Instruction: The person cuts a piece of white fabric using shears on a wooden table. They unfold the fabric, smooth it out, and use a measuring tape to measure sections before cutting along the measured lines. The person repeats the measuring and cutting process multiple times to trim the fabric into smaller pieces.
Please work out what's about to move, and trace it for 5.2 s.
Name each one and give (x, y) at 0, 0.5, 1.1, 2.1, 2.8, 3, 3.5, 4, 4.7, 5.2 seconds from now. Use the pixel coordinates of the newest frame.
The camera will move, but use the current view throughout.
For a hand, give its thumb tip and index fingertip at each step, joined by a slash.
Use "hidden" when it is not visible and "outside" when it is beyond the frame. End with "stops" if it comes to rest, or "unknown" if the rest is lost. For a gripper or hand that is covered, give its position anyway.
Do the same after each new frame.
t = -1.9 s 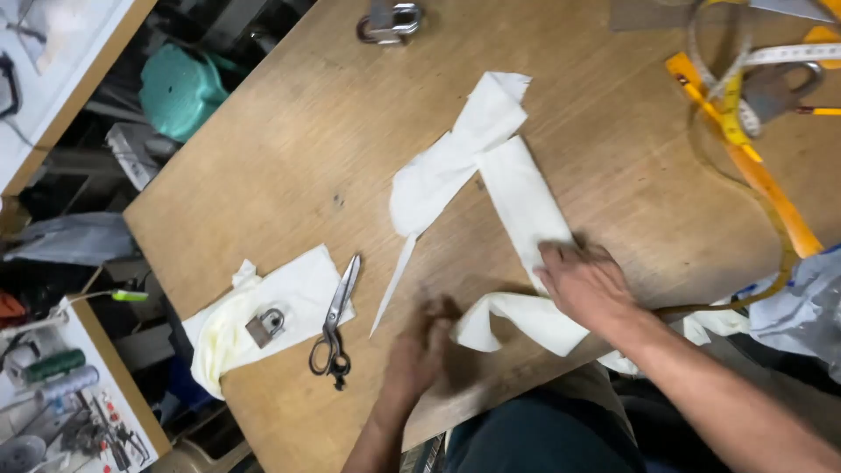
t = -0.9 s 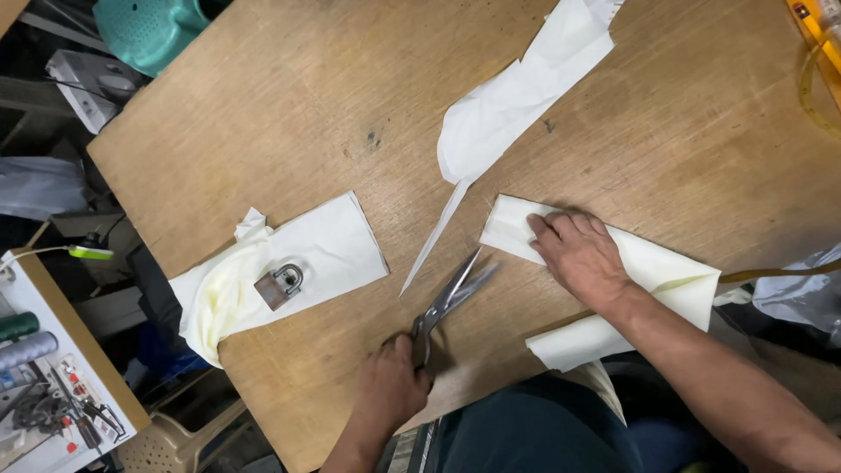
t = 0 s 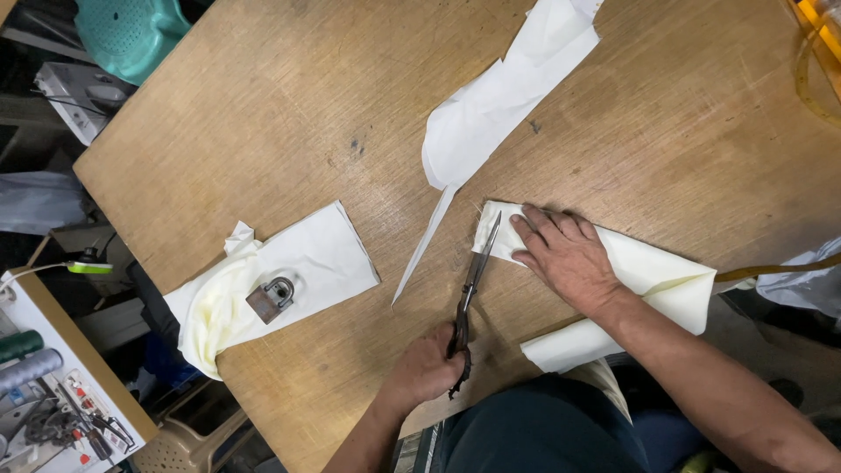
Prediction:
black-handled metal shears: (467, 297) (472, 288) (374, 274) (383, 295) stops
folded white fabric strip: (624, 269) (625, 269) (627, 257) (552, 237) (500, 175) (587, 232) (570, 229) (599, 322) outside outside
left hand: (464, 355)/(462, 348) (468, 343)/(478, 333) (390, 324)/(372, 319) (390, 160)/(374, 131) (480, 202)/(459, 157) (613, 286)/(620, 245) (675, 319)/(653, 289) (622, 285)/(611, 279) outside (651, 459)/(640, 444)
right hand: (512, 254)/(514, 218) (514, 254)/(517, 215) (530, 239)/(538, 210) (685, 295)/(670, 298) (534, 212)/(519, 178) (622, 189)/(611, 174) (658, 271)/(671, 259) (654, 395)/(650, 398) outside outside

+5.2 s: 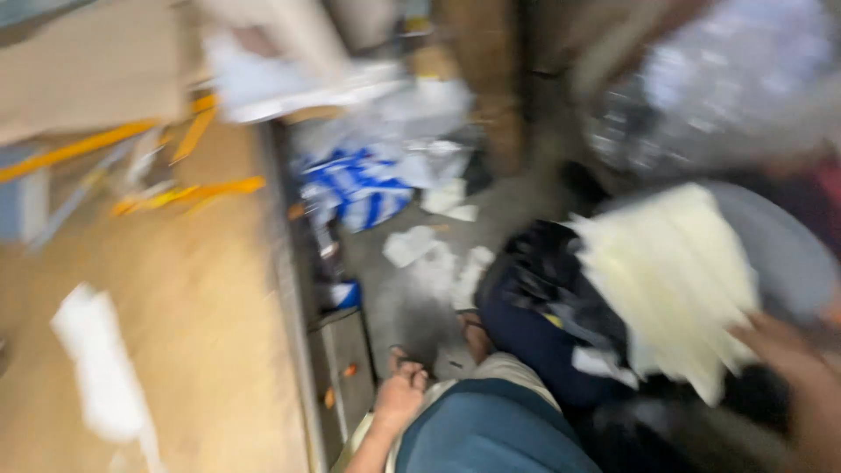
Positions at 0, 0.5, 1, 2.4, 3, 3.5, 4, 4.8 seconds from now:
black-handled metal shears: outside outside outside outside (165, 268) (177, 233) stops
left hand: (423, 371)/(425, 368) (343, 434)/(341, 424) outside outside (142, 283)/(155, 285) outside outside outside

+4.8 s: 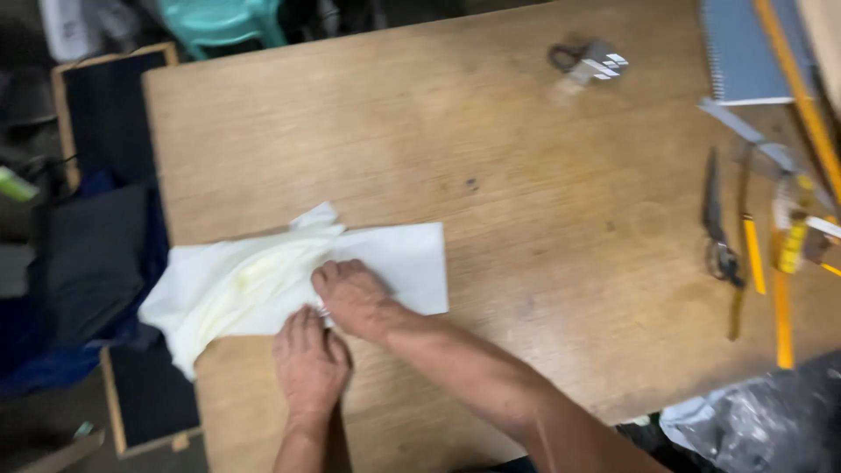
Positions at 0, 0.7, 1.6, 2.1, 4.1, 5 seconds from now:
large white fabric piece: (289, 279) (359, 269) (466, 307) (455, 346) (395, 88) (424, 273)
padlock with silver shackle: (325, 310) hidden (711, 186) stops
left hand: (328, 336)/(315, 311) (426, 309)/(431, 291) (423, 329)/(399, 295) (428, 414)/(432, 419) outside (365, 419)/(366, 377)
right hand: (329, 293)/(322, 282) (676, 204)/(716, 182) (612, 269)/(611, 265) (659, 334)/(646, 312) (794, 113)/(778, 103) (612, 337)/(598, 295)

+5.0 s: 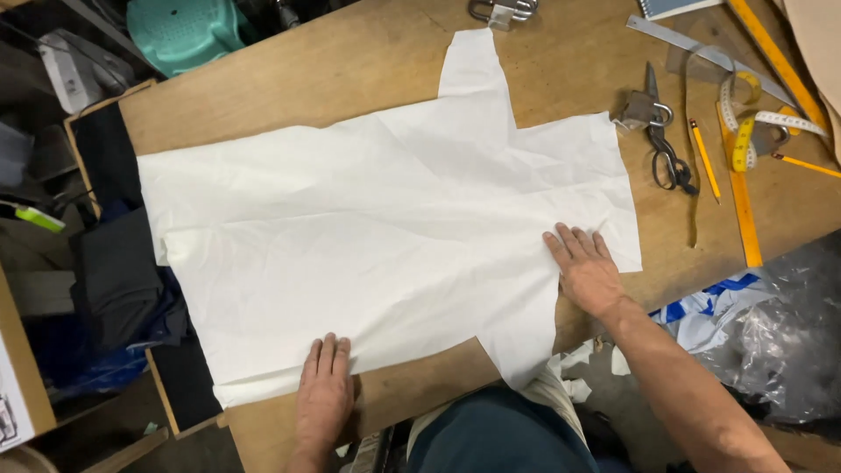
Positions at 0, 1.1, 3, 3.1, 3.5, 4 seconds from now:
large white fabric piece: (388, 243) (452, 278) (30, 20) (259, 97) (412, 249) (423, 284)
left hand: (347, 376)/(345, 340) (362, 435)/(365, 413) outside outside outside (123, 465)/(112, 447)
right hand: (569, 273)/(548, 235) (614, 321)/(594, 292) unknown

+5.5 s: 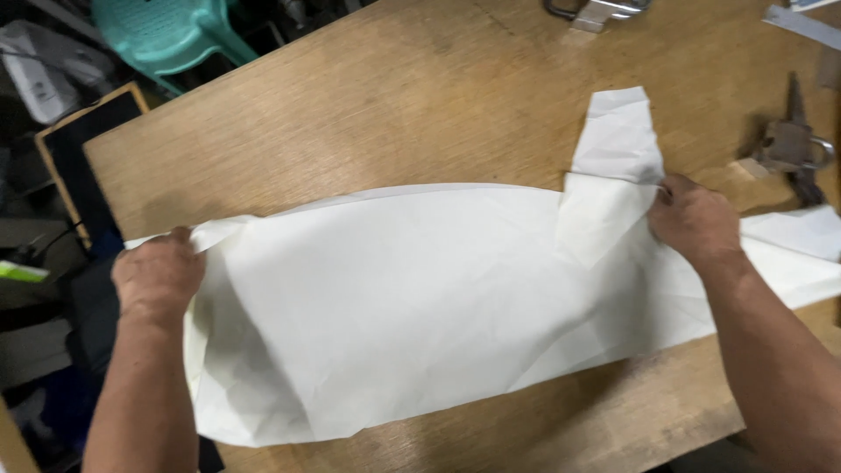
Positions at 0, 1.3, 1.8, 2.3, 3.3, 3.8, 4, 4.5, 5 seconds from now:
large white fabric piece: (447, 296) (445, 261) (429, 261) (403, 292) (403, 304) (439, 305) (466, 306) (445, 299) (432, 295)
right hand: (662, 197)/(661, 195) (762, 256)/(818, 242) (648, 289)/(684, 253) (740, 278)/(740, 264) (760, 282)/(762, 289) (755, 292)/(767, 306) unknown

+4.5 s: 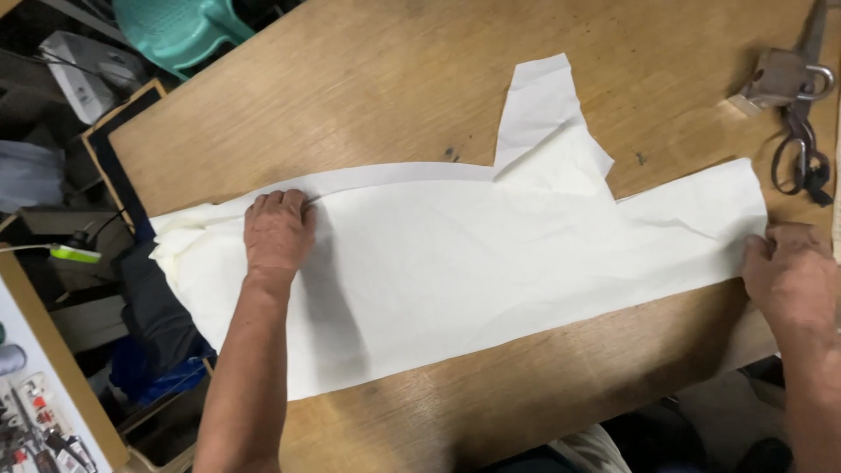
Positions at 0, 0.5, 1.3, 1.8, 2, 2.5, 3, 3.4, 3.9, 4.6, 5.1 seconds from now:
black-handled metal shears: (800, 118) (800, 118) (800, 118) (800, 118) (800, 118) (800, 118) (800, 118) (800, 118) (800, 118) outside outside
large white fabric piece: (440, 263) (422, 261) (431, 255) (447, 260) (450, 255) (435, 267) (450, 256) (456, 249) (415, 256) stops
rusty padlock with dark shackle: outside outside outside outside outside (404, 201) (320, 253) (322, 240) stops
padlock with chrome shackle: outside outside outside outside (530, 18) (422, 194) (363, 266) (314, 327) stops
left hand: (311, 211)/(301, 203) (315, 187)/(309, 192) (323, 193)/(310, 191) (323, 204)/(317, 204) (316, 205)/(315, 204) (303, 203)/(314, 197) (308, 194)/(320, 201) (318, 194)/(325, 191) (377, 252)/(361, 218) (547, 321)/(538, 292) (586, 322)/(586, 301)
right hand: (755, 241)/(765, 235) (765, 238)/(777, 236) (616, 220)/(659, 177) outside outside (420, 216)/(408, 183) (317, 259)/(313, 240) (291, 334)/(299, 332) (417, 284)/(419, 239) (790, 202)/(828, 167) (815, 206)/(826, 207)

